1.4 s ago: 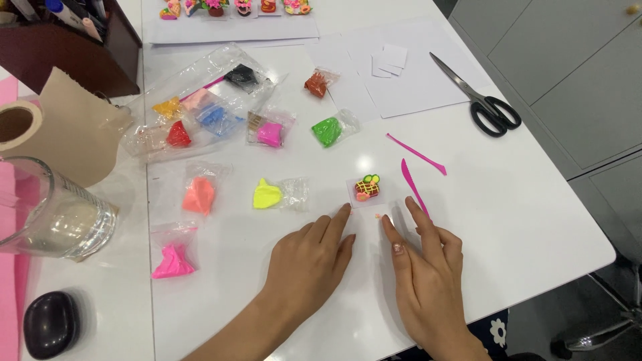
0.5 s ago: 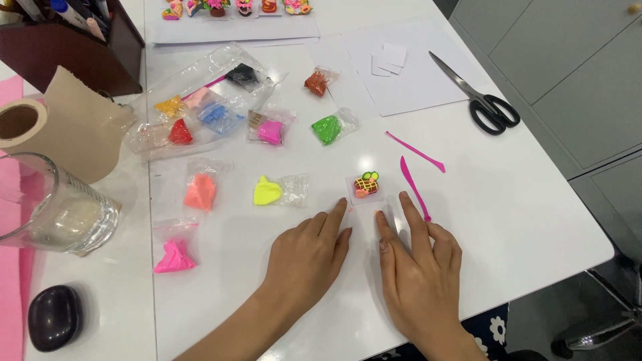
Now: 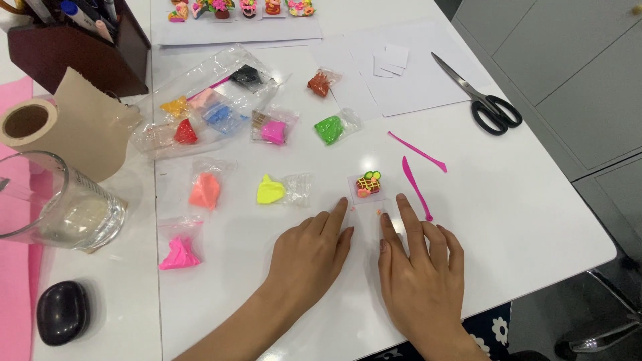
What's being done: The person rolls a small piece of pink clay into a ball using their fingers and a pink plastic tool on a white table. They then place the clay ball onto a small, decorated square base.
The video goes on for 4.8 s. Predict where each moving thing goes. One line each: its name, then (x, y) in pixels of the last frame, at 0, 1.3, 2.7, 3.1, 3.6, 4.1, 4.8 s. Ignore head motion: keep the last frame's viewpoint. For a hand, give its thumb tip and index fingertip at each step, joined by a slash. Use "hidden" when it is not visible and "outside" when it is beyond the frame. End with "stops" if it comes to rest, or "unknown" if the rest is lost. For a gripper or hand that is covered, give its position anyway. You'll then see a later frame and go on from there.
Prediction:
tiny pink clay bit: (352, 209) (362, 211) (416, 224) (416, 231) (433, 223) (382, 259) hidden
left hand: (348, 231)/(342, 200) (354, 209)/(352, 214) (409, 221)/(416, 227) (410, 221)/(417, 238) (406, 221)/(414, 231) (392, 241)/(401, 232) (372, 215)/(367, 223)
right hand: (390, 241)/(384, 214) (409, 244)/(398, 225) (436, 226)/(430, 229) (418, 236)/(423, 224) (439, 228)/(433, 228) (389, 252)/(390, 249) (400, 273)/(376, 245)

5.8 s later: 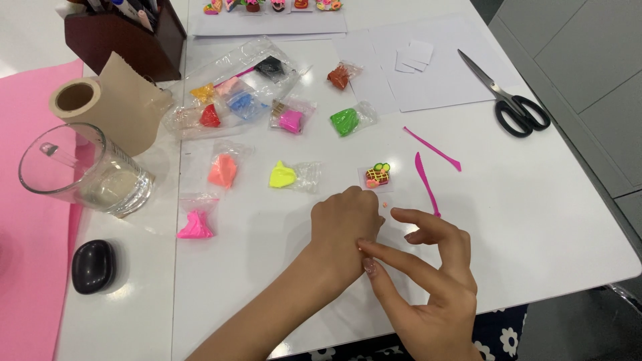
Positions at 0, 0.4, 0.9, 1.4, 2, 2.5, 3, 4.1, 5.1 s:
tiny pink clay bit: (360, 249) (365, 249) (403, 193) (385, 200) (382, 204) hidden hidden hidden hidden
left hand: (375, 220)/(364, 228) (374, 220)/(363, 227) (361, 216)/(359, 212) (360, 216)/(361, 209) (360, 216)/(361, 210) (360, 215)/(361, 209) (362, 216)/(361, 209) (379, 196)/(364, 232) (350, 231)/(358, 231)
right hand: (374, 254)/(365, 243) (370, 253)/(368, 244) (407, 198)/(409, 188) (396, 194)/(391, 195) (410, 181)/(388, 198) (407, 189)/(387, 200) (405, 193)/(389, 201) (389, 209)/(394, 203) (366, 235)/(364, 230)

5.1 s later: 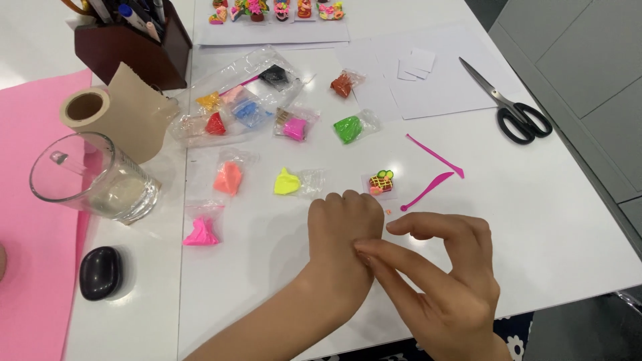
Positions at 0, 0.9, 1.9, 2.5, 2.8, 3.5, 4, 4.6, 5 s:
left hand: (353, 237)/(361, 236) (356, 251)/(361, 234) (354, 239)/(358, 228) (354, 250)/(355, 221) (353, 240)/(348, 212) (363, 215)/(360, 204) (361, 218)/(359, 206) stops
right hand: (371, 240)/(369, 236) (385, 249)/(373, 238) (373, 252)/(359, 228) (372, 253)/(360, 232) (367, 245)/(364, 234) (394, 207)/(394, 201) (390, 210)/(390, 206) (398, 214)/(390, 210) (399, 213)/(391, 208)

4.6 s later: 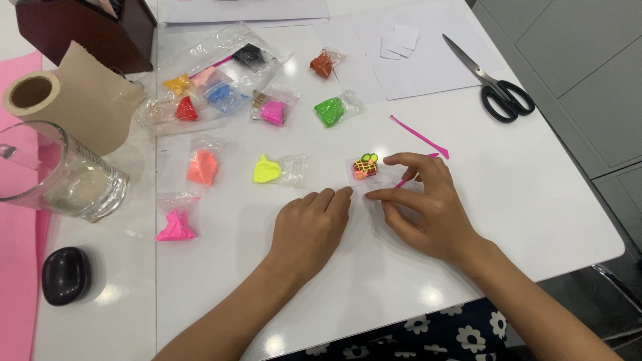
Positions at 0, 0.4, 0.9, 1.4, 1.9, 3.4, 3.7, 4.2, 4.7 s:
left hand: (342, 206)/(342, 196) (342, 206)/(343, 196) (341, 206)/(343, 196) (354, 205)/(354, 195) (350, 206)/(354, 190) (368, 190)/(384, 202) (374, 193)/(388, 205) (374, 197)/(388, 205) (370, 192)/(386, 204)
right hand: (383, 199)/(374, 196) (384, 199)/(375, 194) (384, 200)/(376, 197) (399, 189)/(391, 181) (381, 201)/(381, 192) stops

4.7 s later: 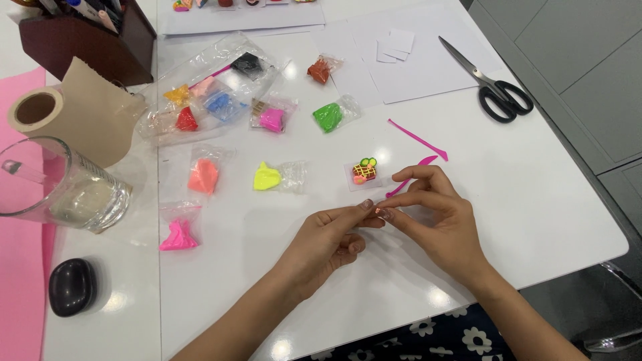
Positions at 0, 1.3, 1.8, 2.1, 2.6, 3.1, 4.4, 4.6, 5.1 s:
small peach-pink clay piece: (377, 211) (378, 210) (379, 210) (379, 210) (380, 210) (380, 212) (350, 276) (345, 289) (349, 285)
left hand: (370, 201)/(386, 211) (370, 207)/(377, 218) (372, 207)/(378, 217) (373, 208)/(378, 219) (371, 205)/(378, 220) (375, 210)/(381, 217) (346, 272)/(423, 236) (338, 291)/(440, 250) (348, 280)/(431, 277)
right hand: (384, 211)/(382, 205) (381, 215)/(379, 204) (378, 215)/(378, 202) (382, 214)/(380, 203) (383, 216)/(382, 199) (387, 217)/(387, 199) (353, 282)/(373, 258) (340, 282)/(359, 266) (339, 282)/(359, 266)

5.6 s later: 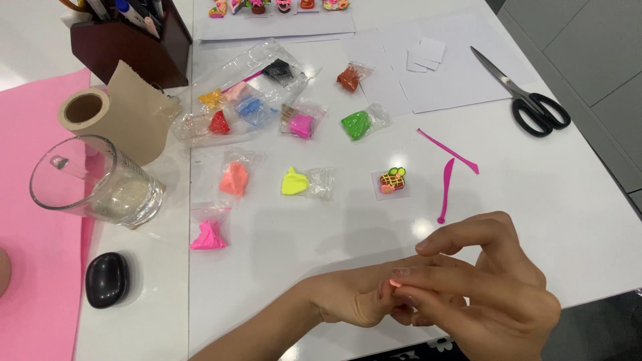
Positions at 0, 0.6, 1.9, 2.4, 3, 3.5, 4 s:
small peach-pink clay piece: (395, 284) (413, 183) (395, 183) stops
left hand: (399, 280)/(446, 315) (380, 220)/(377, 157) (388, 210)/(389, 163) (385, 211)/(385, 163) (385, 212)/(383, 162) stops
right hand: (402, 277)/(407, 262) (416, 187)/(420, 176) (401, 185)/(403, 178) (420, 178)/(416, 175) (407, 203)/(403, 193) (410, 201)/(403, 191) (414, 198)/(407, 191)

